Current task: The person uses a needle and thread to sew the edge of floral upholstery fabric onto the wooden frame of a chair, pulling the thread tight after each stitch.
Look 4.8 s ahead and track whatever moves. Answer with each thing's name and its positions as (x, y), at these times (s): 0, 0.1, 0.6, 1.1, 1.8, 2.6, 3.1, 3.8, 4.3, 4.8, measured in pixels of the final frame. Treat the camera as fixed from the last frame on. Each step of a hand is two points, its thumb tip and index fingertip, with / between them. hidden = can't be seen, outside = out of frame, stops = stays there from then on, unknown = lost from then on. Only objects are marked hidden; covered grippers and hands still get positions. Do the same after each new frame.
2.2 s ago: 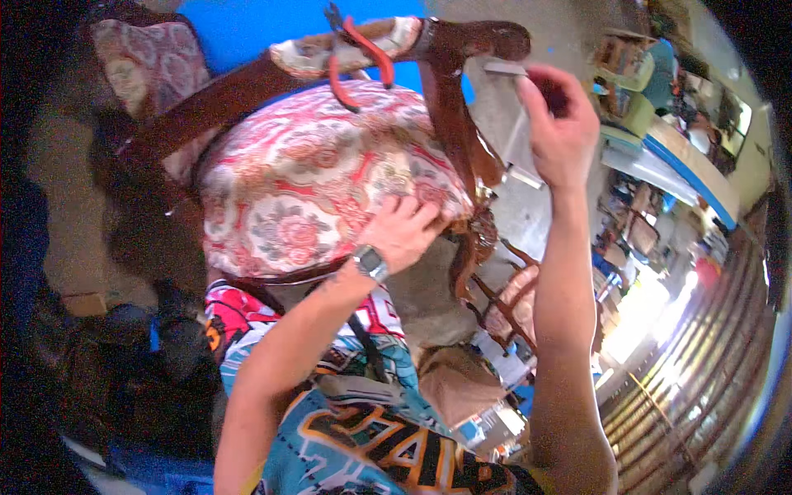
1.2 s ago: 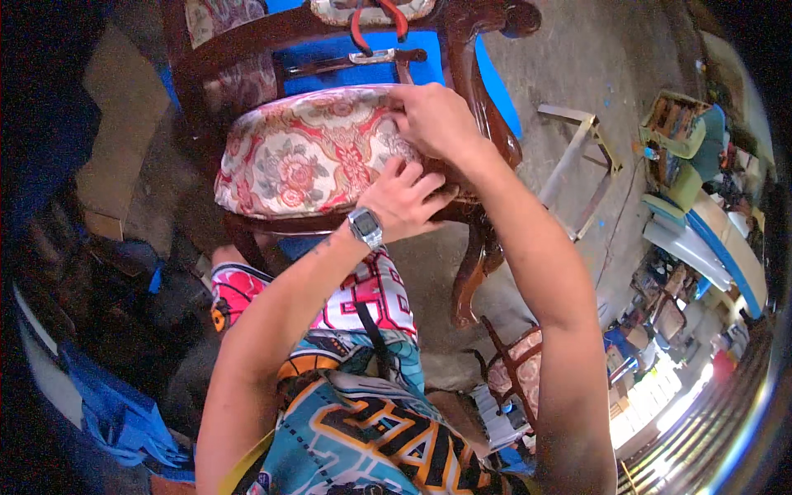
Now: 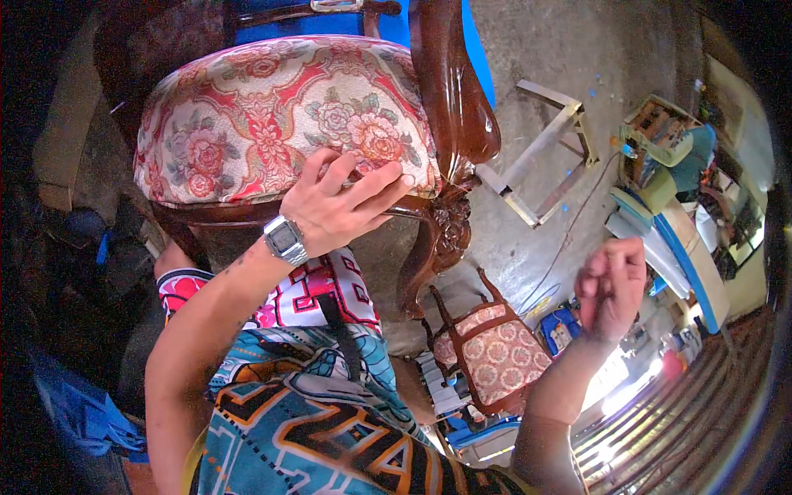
curved needle with thread: hidden (556, 228) (431, 140) (427, 142) (426, 145) (431, 148) (440, 149) (431, 185) (441, 313) (463, 301)
right hand: (614, 254)/(612, 254) (569, 222)/(568, 221) (443, 146)/(446, 134) (436, 147)/(438, 130) (435, 139)/(434, 129) (444, 165)/(442, 144) (477, 160)/(487, 128) (420, 199)/(433, 196) (482, 302)/(470, 312) (489, 289)/(484, 297)

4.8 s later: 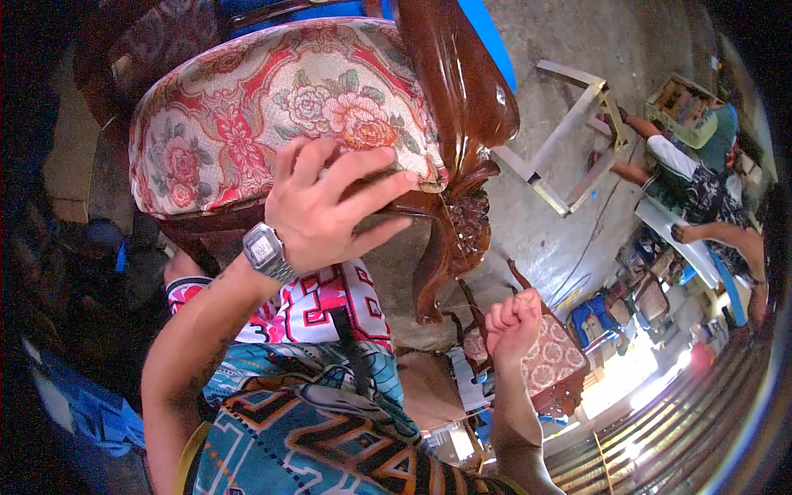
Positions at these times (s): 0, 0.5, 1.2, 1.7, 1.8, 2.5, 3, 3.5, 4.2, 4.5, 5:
curved needle with thread: (493, 309) (484, 303) (518, 293) (560, 289) (571, 287) (515, 224) (434, 151) (432, 144) (431, 143) (437, 141) (436, 154)
left hand: (385, 209)/(409, 179) (372, 163)/(408, 146) (375, 176)/(409, 142) (400, 209)/(427, 177) (397, 209)/(423, 183) (391, 219)/(428, 195) (401, 219)/(431, 190) (401, 218)/(434, 189) (407, 219)/(440, 188) (408, 219)/(441, 187) unknown
right hand: (522, 296)/(517, 303) (508, 290)/(504, 303) (547, 281)/(540, 293) (593, 275)/(586, 287) (607, 274)/(600, 283) (722, 244)/(715, 244) (452, 160)/(452, 127) (449, 145)/(445, 130) (447, 149)/(449, 132) (443, 143)/(436, 126) (458, 178)/(439, 140)

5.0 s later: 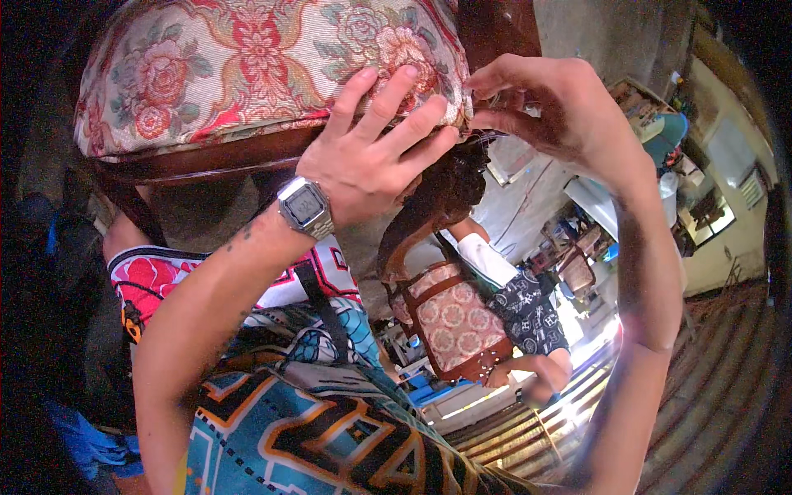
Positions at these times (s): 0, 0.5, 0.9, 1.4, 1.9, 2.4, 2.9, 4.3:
curved needle with thread: (469, 104) (465, 95) (477, 93) (479, 93) (472, 95) (466, 92) (546, 101) (479, 146)
right hand: (484, 128)/(475, 92) (475, 94)/(488, 81) (493, 99)/(484, 82) (496, 109)/(482, 74) (492, 108)/(481, 80) (485, 105)/(478, 79) (548, 106)/(559, 95) (472, 205)/(479, 198)

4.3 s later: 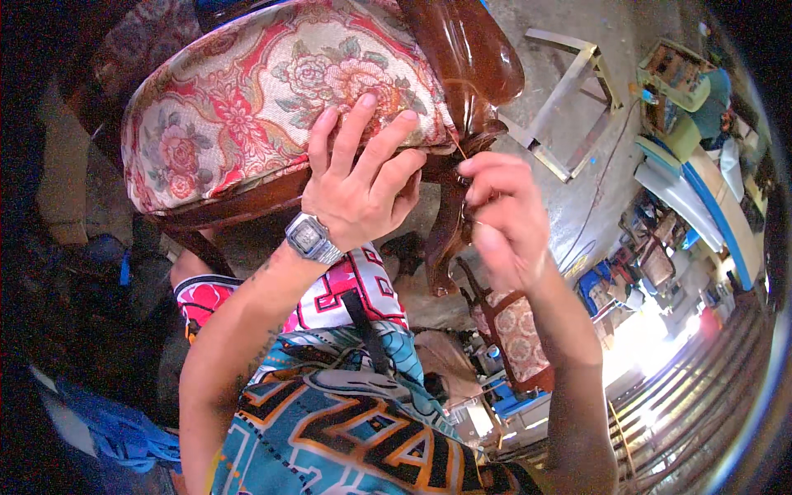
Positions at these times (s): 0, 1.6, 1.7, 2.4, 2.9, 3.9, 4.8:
curved needle with thread: (463, 165) (513, 246) (516, 247) (518, 235) (514, 234) (513, 237) (442, 142)
left hand: (406, 172)/(415, 155) (369, 196)/(380, 117) (367, 195)/(379, 120) (357, 159)/(380, 139) (377, 161)/(403, 138) (390, 182)/(417, 157) (388, 197)/(424, 163)
right hand: (462, 231)/(474, 221) (514, 247)/(514, 251) (516, 246)/(516, 249) (519, 236)/(520, 239) (516, 235)/(519, 237) (515, 239)/(518, 239) (457, 140)/(471, 130)

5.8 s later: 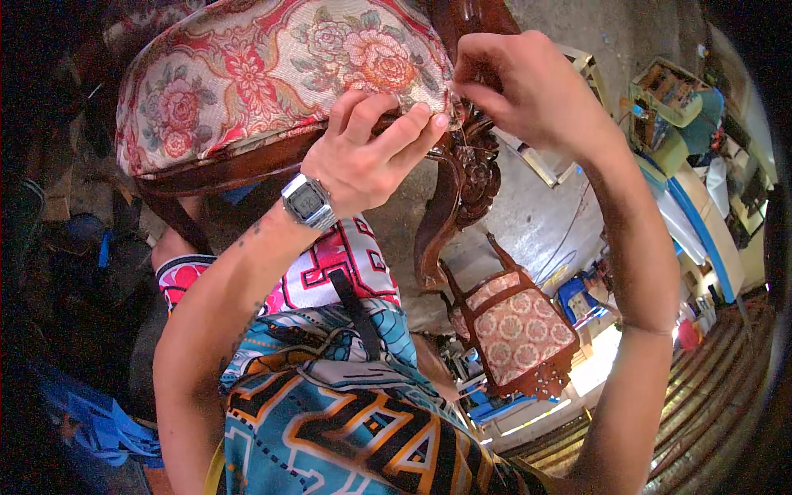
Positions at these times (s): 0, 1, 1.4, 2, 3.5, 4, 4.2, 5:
curved needle with thread: (453, 87) (429, 104) (431, 108) (434, 114) (547, 209) (491, 100) (469, 87) (464, 86)
left hand: (395, 155)/(439, 125) (398, 147)/(424, 117) (402, 154)/(413, 139) (405, 146)/(423, 111) (397, 149)/(432, 109) (403, 143)/(443, 106) (407, 144)/(448, 106) unknown
right hand: (463, 90)/(467, 73) (440, 118)/(436, 93) (444, 103)/(444, 80) (448, 143)/(446, 120) (553, 208)/(540, 218) (500, 109)/(497, 96) (487, 98)/(489, 79) (478, 101)/(466, 73)

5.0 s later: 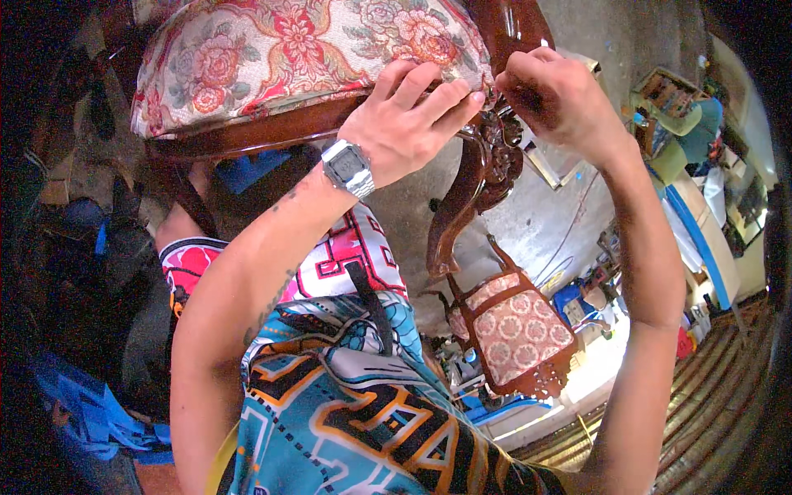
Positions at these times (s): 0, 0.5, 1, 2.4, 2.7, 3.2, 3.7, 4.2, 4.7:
right hand: (506, 99)/(498, 72) (509, 102)/(502, 71) (519, 111)/(510, 78) (507, 94)/(516, 92) (511, 98)/(519, 93) (511, 98)/(520, 93) (513, 90)/(525, 89) (506, 95)/(518, 93) (510, 99)/(521, 106)

